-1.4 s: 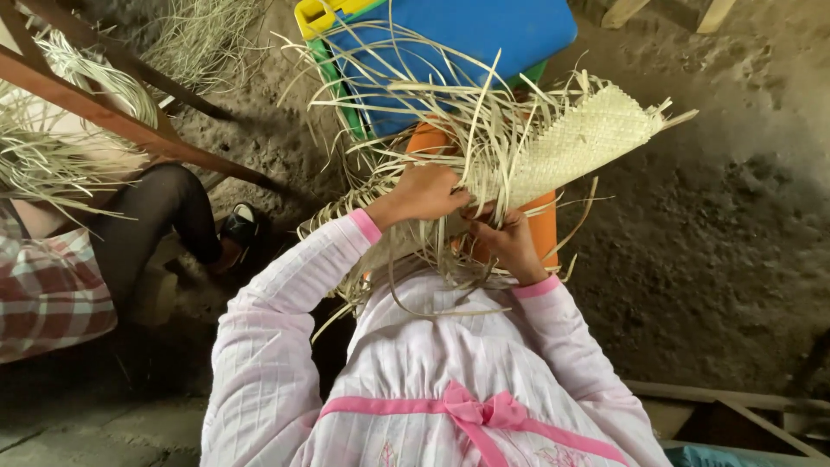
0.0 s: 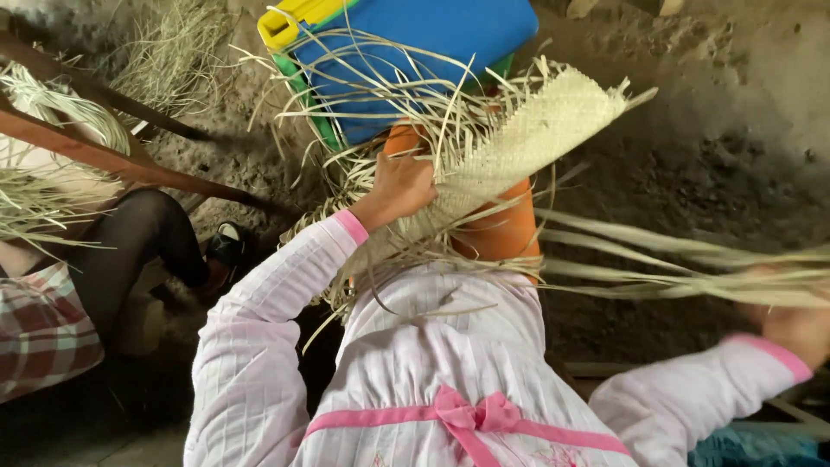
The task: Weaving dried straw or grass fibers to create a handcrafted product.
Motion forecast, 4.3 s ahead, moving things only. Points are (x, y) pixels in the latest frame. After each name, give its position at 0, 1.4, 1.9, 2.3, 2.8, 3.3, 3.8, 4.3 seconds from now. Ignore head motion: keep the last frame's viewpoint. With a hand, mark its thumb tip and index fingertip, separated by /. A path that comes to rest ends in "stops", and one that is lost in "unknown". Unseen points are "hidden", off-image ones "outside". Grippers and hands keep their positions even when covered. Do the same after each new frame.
partly woven straw mat: (469, 179) (463, 176) (481, 175) (467, 179) (459, 175) (460, 172) (462, 158) (452, 159)
left hand: (426, 186)/(419, 191) outside (494, 182)/(484, 191) (451, 86)/(440, 94) (434, 170)/(430, 176) (427, 180)/(428, 183) (445, 154)/(417, 159) (356, 127)/(343, 150)
right hand: (765, 284)/(773, 285) (444, 235)/(447, 201) (458, 231)/(460, 226) (461, 226)/(461, 219) (439, 207)/(437, 201) (436, 207)/(435, 203) (440, 180)/(439, 173) (450, 173)/(444, 166)

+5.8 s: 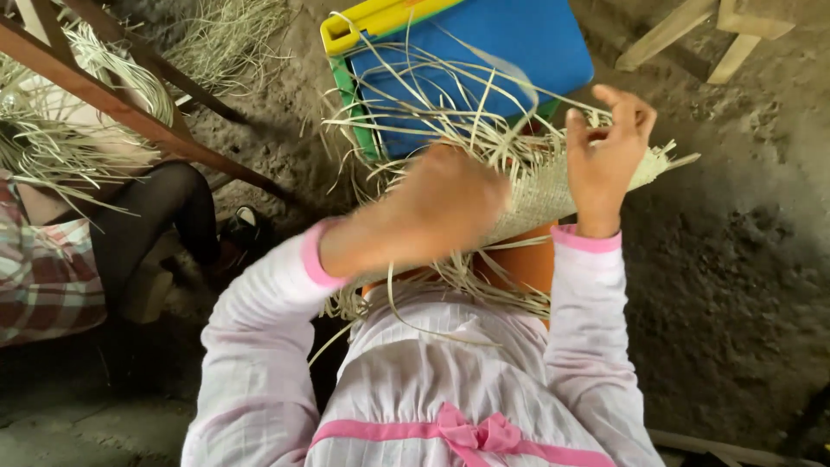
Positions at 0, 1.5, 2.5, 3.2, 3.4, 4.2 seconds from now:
partly woven straw mat: (512, 205) (502, 213) (485, 219) (475, 210) stops
left hand: (453, 198)/(461, 221) (438, 218)/(439, 209) (429, 211)/(422, 221) (429, 217)/(417, 223) (430, 215)/(420, 223) (437, 214)/(423, 222)
right hand: (571, 112)/(591, 92) (453, 211)/(456, 207) (470, 200)/(471, 203) (433, 202)/(438, 196) (441, 198)/(441, 191) (444, 228)/(434, 227)

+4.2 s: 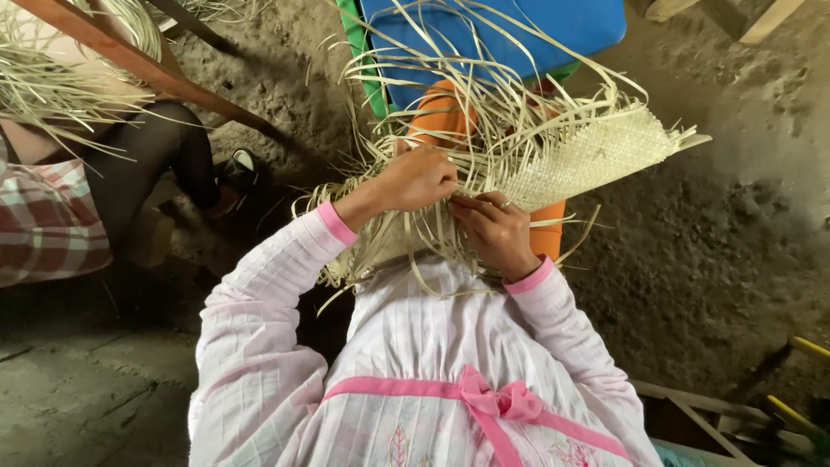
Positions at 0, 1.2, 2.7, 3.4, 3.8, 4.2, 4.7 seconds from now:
left hand: (454, 188)/(439, 195) (456, 193)/(442, 202) (465, 192)/(450, 195) (471, 195)/(455, 201) (465, 211)/(449, 212) (457, 195)/(446, 200) (462, 191)/(448, 195)
right hand: (463, 209)/(453, 208) (501, 176)/(497, 181) (468, 212)/(469, 207) (467, 212)/(460, 224) (487, 208)/(481, 216) (490, 190)/(489, 191) (480, 220)/(482, 210)

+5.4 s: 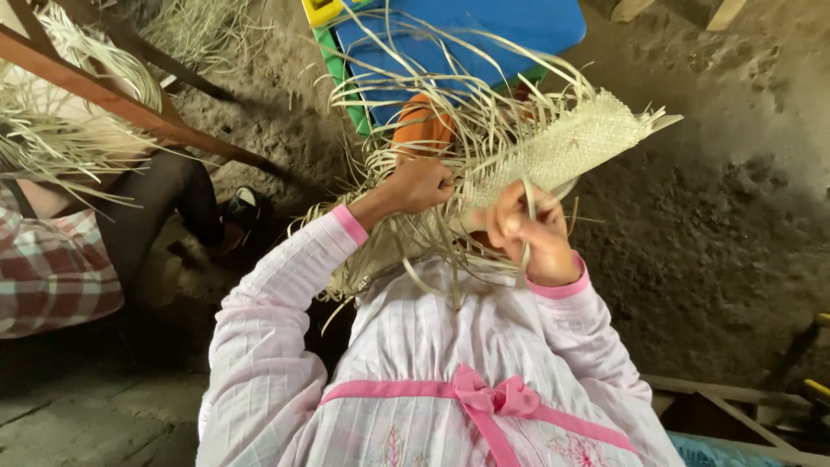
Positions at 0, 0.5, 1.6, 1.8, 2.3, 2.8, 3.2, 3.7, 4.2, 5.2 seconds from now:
right hand: (488, 216)/(493, 210) (445, 212)/(442, 216) (466, 191)/(469, 183) (467, 189)/(472, 183) (450, 224)/(450, 216) (474, 210)/(475, 214) (457, 213)/(458, 221) (498, 176)/(502, 168) (467, 189)/(471, 184) (602, 224)/(566, 202)

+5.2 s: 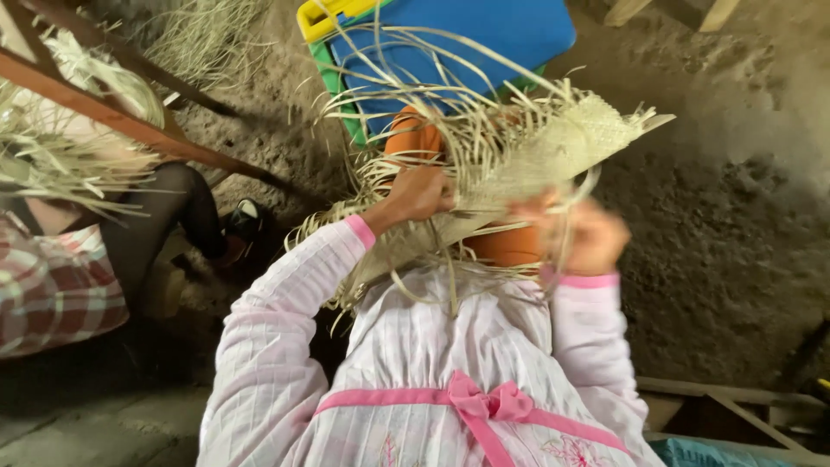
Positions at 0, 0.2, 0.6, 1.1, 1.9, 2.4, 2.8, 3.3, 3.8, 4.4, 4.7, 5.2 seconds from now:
partly woven straw mat: (482, 189) (485, 187) (484, 186) (474, 187) (473, 186) (474, 194) (472, 198) (469, 193) (465, 186) (468, 187) (471, 192) (474, 190)
left hand: (452, 199)/(432, 200) (446, 202)/(432, 198) (443, 196)/(430, 193) (451, 190)/(434, 191) (484, 38)/outside (456, 191)/(445, 191) (441, 192)/(440, 195) (476, 161)/(434, 167) (168, 102)/(163, 73) (398, 182)/(406, 181) (441, 196)/(444, 190) (456, 211)/(452, 201)
right hand: (589, 222)/(553, 202) (768, 200)/(674, 187) outside (507, 199)/(503, 185) (450, 224)/(447, 210) (444, 227)/(441, 219) (444, 227)/(439, 219) (445, 227)/(442, 225) (443, 225)/(441, 217) (469, 202)/(470, 199) (471, 203)/(473, 193) (464, 201)/(454, 198)

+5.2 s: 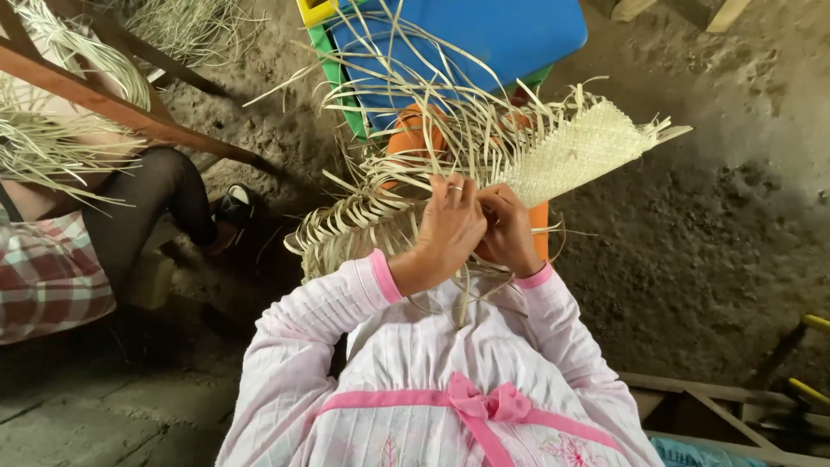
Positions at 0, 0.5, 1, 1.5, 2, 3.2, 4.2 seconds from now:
left hand: (465, 215)/(462, 205) (357, 154)/(347, 151) (159, 135)/(209, 118) (433, 196)/(420, 205) (432, 198)/(430, 202) (426, 195)/(420, 204) (427, 193)/(418, 202)
right hand: (473, 205)/(464, 202) (469, 201)/(465, 203) (475, 195)/(472, 185) (471, 184)/(464, 181) (443, 181)/(454, 161) (445, 179)/(443, 182) (438, 203)/(440, 205)

